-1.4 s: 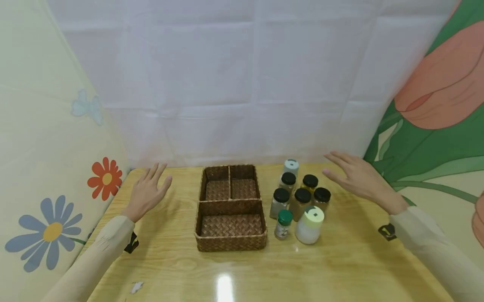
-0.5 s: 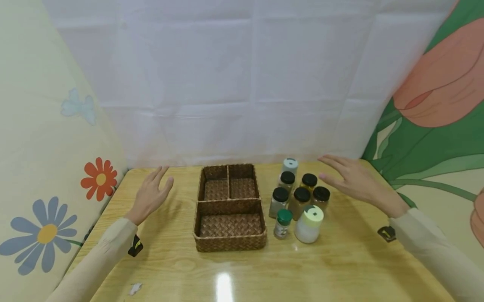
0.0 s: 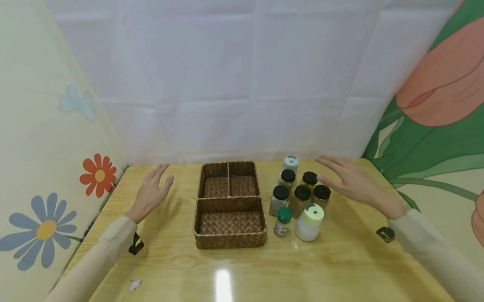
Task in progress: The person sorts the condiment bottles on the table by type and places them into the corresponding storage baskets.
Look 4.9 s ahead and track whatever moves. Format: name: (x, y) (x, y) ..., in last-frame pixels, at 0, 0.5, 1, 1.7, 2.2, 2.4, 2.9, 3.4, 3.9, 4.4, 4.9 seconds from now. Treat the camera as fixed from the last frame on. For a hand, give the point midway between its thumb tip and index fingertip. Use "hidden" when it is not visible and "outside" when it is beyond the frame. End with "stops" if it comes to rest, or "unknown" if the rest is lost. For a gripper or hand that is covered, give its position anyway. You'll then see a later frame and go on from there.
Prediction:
left hand: (180, 170) (182, 170) (184, 170) (187, 171) (190, 175) (191, 175) (196, 176) (198, 178) (201, 179) (207, 181) (209, 182)
right hand: (327, 169) (326, 174) (323, 180) (320, 188) (318, 195) (317, 198) (316, 206) (315, 211) (314, 214) stops

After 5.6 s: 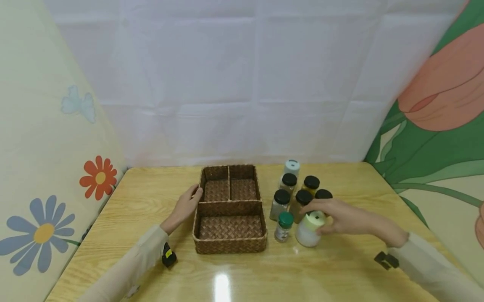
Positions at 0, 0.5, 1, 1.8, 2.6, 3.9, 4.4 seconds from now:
white shaker bottle with yellow-green cap: (310, 229) (309, 230) (310, 231) (311, 226) (307, 214) (289, 192) (280, 186)
right hand: (317, 225) (317, 223) (316, 223) (316, 216) (312, 200) (297, 177) (286, 174)

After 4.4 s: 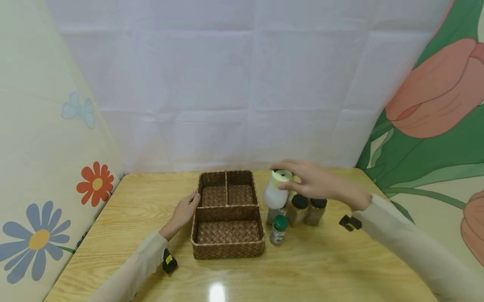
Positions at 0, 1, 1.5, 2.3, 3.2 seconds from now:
white shaker bottle with yellow-green cap: (278, 189) (258, 180) (250, 177) (238, 171) (221, 173)
right hand: (283, 178) (266, 172) (256, 168) (244, 163) (224, 165)

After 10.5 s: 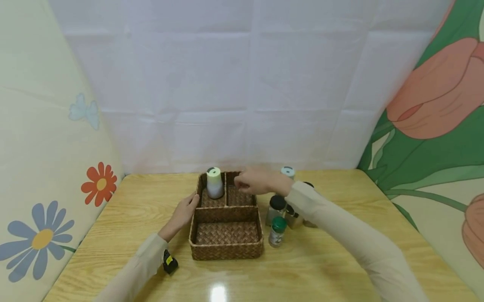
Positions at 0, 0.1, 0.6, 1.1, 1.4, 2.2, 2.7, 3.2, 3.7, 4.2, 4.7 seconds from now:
right hand: (247, 192) (247, 193) (250, 197) (257, 201) (259, 203) (270, 197) (277, 182) (288, 175) (289, 172) stops

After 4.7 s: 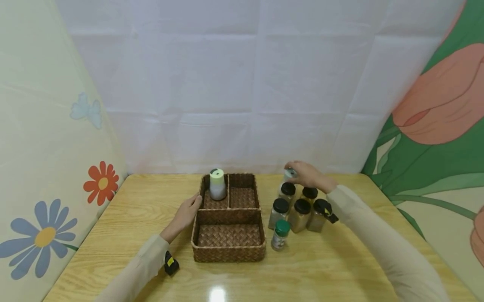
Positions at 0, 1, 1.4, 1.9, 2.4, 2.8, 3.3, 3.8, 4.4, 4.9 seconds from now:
white shaker bottle with light blue cap: (289, 178) (285, 178) (283, 176) (280, 172) (274, 171) (267, 173) (255, 175) (244, 178) (234, 179) (226, 182)
right hand: (295, 175) (293, 171) (291, 166) (288, 159) (282, 158) (275, 158) (262, 162) (250, 166) (239, 167) (232, 169)

